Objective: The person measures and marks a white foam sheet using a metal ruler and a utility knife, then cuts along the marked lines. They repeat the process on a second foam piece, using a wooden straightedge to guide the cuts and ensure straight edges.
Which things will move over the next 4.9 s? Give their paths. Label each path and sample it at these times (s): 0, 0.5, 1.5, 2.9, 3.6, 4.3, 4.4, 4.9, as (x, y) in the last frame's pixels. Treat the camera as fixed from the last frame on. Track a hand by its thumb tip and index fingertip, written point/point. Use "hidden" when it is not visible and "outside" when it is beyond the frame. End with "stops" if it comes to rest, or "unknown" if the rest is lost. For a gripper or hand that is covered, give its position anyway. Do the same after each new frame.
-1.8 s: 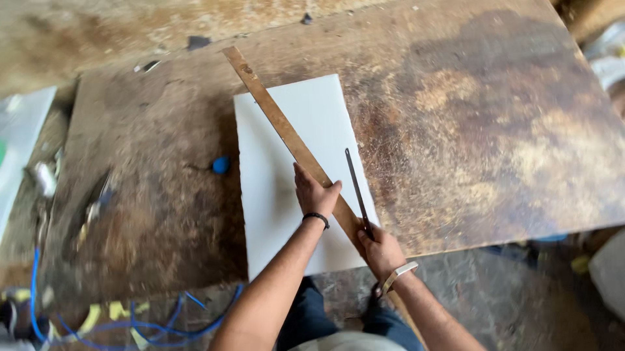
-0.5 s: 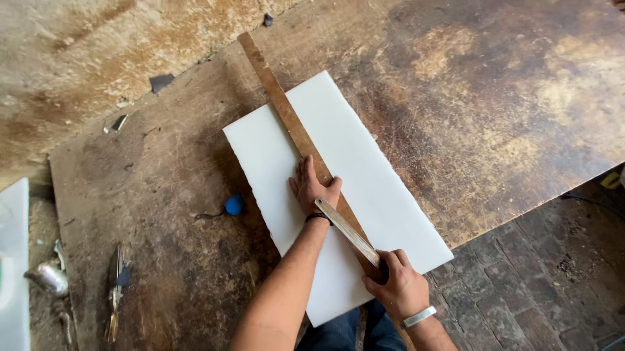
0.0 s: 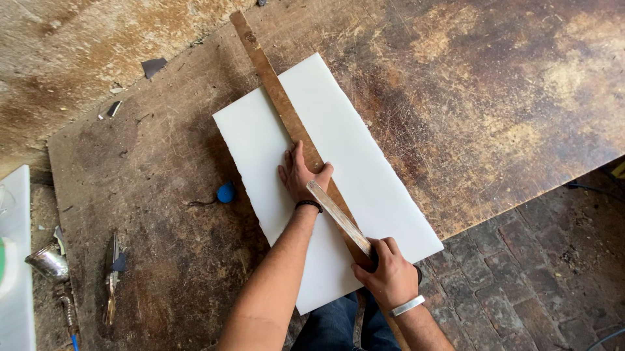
long wooden straightedge: (323, 178) (323, 178) (329, 183) (341, 207) (342, 207) (324, 182) (326, 182) (321, 174)
long metal saw blade: (341, 220) (342, 219) (386, 239) (400, 240) (400, 239) (375, 190) (369, 197) (328, 138)
left hand: (329, 164)/(298, 140) (328, 165)/(300, 140) (331, 161)/(304, 136) (391, 223)/(381, 168) (391, 222)/(381, 169) (329, 161)/(306, 126) (325, 172)/(302, 128) (318, 191)/(302, 133)
right hand: (355, 267)/(370, 245) (354, 266)/(369, 237) (388, 279)/(397, 278) (395, 279)/(390, 279) (397, 278)/(392, 277) (390, 250)/(388, 244) (379, 255)/(377, 246) (346, 182)/(350, 157)

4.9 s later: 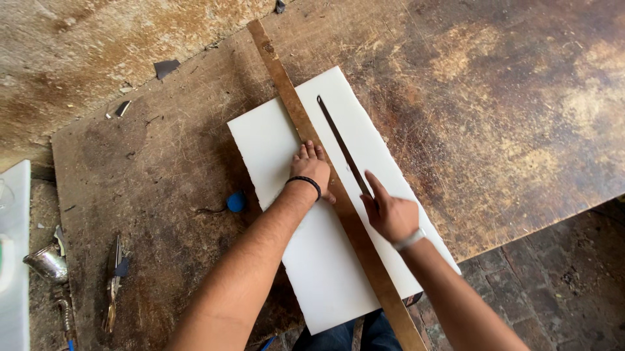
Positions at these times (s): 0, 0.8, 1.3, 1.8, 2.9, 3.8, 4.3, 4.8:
long wooden straightedge: (334, 187) (323, 165) (332, 180) (339, 204) (359, 236) (337, 193) (341, 202) (371, 236)
long metal saw blade: (346, 151) (308, 112) (340, 173) (348, 199) (443, 346) (318, 128) (335, 168) (433, 336)
left hand: (331, 204)/(316, 144) (334, 203)/(319, 152) (336, 199)/(320, 143) (356, 256)/(338, 197) (363, 259)/(340, 197) (368, 267)/(345, 206) (370, 267)/(349, 212) (374, 254)/(350, 195)
right hand: (362, 197)/(368, 172) (310, 122)/(309, 105) (349, 192)/(343, 171) (359, 221)/(352, 197) outside (324, 145)/(319, 126) (342, 191)/(339, 162) outside/(437, 341)

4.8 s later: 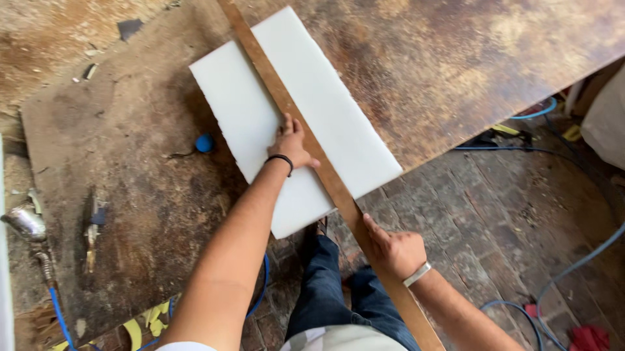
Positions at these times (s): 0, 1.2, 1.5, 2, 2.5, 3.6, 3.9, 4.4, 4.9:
long wooden straightedge: (312, 148) (315, 155) (411, 155) (434, 40) stops
long metal saw blade: (361, 213) (352, 172) (424, 135) (472, 84) (346, 33) (211, 252) (203, 266) (207, 264) (261, 243)
large white foam slab: (293, 122) (293, 122) (293, 122) (281, 130) (271, 152) (304, 192) (309, 191) stops
left hand: (317, 165)/(295, 118) (318, 218)/(303, 169) (319, 223)/(305, 174) (397, 165)/(355, 136) (306, 264)/(306, 229) (270, 277)/(275, 285) (270, 276)/(275, 284) (268, 277)/(273, 284) (265, 279)/(272, 284)
right hand: (368, 239)/(364, 215) (379, 217)/(376, 219) (447, 187)/(445, 190) (496, 122)/(502, 124) (390, 70)/(389, 72) (269, 232)/(253, 227) (248, 248)/(227, 248) (230, 257)/(209, 259) (289, 235)/(270, 237)

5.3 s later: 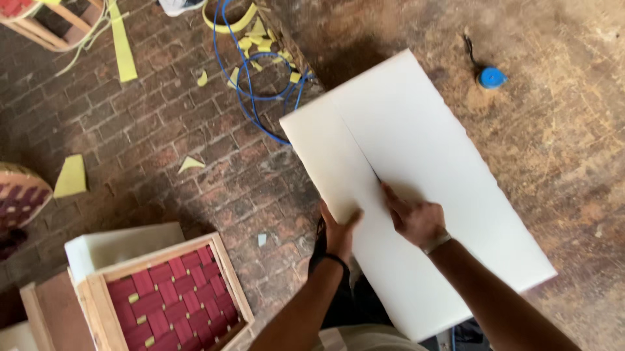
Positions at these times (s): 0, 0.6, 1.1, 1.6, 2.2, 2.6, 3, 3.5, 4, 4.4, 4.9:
long metal saw blade: (376, 175) (441, 274) (481, 339) outside (378, 162) (361, 145) (368, 154) (384, 181) (397, 207) (412, 226) (437, 261)
large white foam slab: (410, 193) (401, 184) (396, 183) (407, 180) (423, 220) (434, 222) (431, 222) (434, 221) (432, 218) (427, 212) (428, 211)
left hand: (358, 201)/(316, 192) (344, 182)/(310, 188) (346, 190)/(315, 195) (349, 192)/(333, 184) (337, 186)/(326, 193) (342, 191)/(333, 192) (342, 189)/(334, 190) (341, 188)/(330, 190) (338, 187)/(329, 187) (339, 187)/(326, 189) (338, 187)/(323, 190)
right hand: (391, 200)/(384, 179) (461, 307)/(454, 285) outside outside (408, 216)/(407, 195) (388, 185)/(382, 165) (380, 177)/(376, 157) (402, 212)/(395, 190) (415, 232)/(405, 208) (426, 252)/(417, 230) (450, 290)/(439, 265)

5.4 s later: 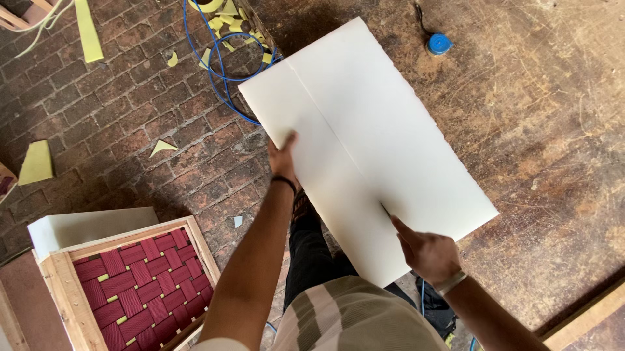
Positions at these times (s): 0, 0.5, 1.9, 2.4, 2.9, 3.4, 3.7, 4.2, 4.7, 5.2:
long metal saw blade: (388, 213) (399, 232) (428, 290) (421, 279) (398, 250) (383, 270) (363, 289) (394, 252) (487, 240) outside
large white foam slab: (366, 151) (391, 133) (391, 133) (391, 133) (391, 133) (391, 133) (391, 133) (391, 133) (391, 133) (514, 133)
narrow white foam strip: hidden (318, 169) (312, 162) (299, 159) (231, 214) (196, 299) (190, 319) outside outside hidden
left hand: (302, 138)/(272, 144) (316, 145)/(276, 135) (308, 147)/(273, 133) (295, 154)/(257, 134) (224, 231)/(208, 222) (194, 328)/(204, 315) (186, 350)/(203, 333) (210, 312)/(216, 306) (257, 229)/(262, 220) (357, 159)/(357, 156)
right hand: (398, 237)/(393, 219) (413, 256)/(404, 235) (444, 322)/(436, 296) (440, 319)/(434, 298) (420, 282)/(418, 261) (410, 296)/(405, 273) (400, 319)/(392, 292) (410, 296)/(414, 281) (430, 271)/(424, 271) (564, 184)/(581, 189)

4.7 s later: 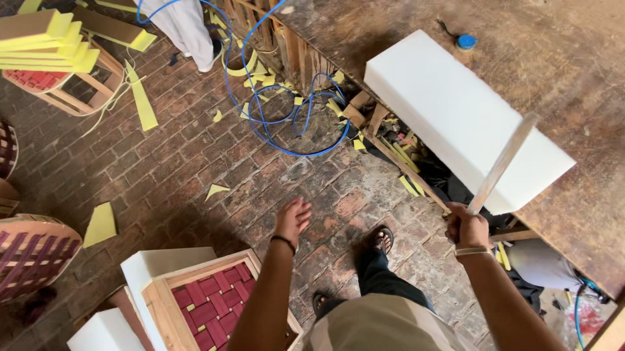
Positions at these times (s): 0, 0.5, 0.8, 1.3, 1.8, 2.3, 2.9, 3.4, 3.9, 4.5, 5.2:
long metal saw blade: (501, 166) outside (528, 89) (565, 65) (603, 74) (539, 80) (565, 110) (554, 98) (525, 114) (472, 88) (471, 91)
large white foam slab: (467, 119) (511, 83) (511, 81) (524, 65) (533, 41) stops
round blue tape measure: (466, 42) (466, 42) (466, 42) (466, 42) (451, 44) (463, 97) (444, 91) (445, 87) (443, 95) (450, 100) (449, 103)
left hand: (299, 203)/(302, 198) (376, 128)/(375, 129) (419, 92)/(413, 84) (436, 60)/(423, 48) (464, 27)/(473, 10) (497, 45)/(499, 53) (476, 66)/(470, 64) (468, 61)/(470, 60) (465, 62)/(466, 60) (467, 64)/(469, 63) (468, 66)/(468, 65)
right hand: (458, 206)/(453, 209) (557, 115)/(574, 118) (499, 134)/(495, 132) (515, 96)/(533, 100) (539, 90)/(539, 95) (498, 85)/(494, 90) (527, 112)/(520, 116) (521, 112)/(522, 121) (527, 105)/(521, 110) (453, 99)/(471, 95) (451, 102)/(469, 97)

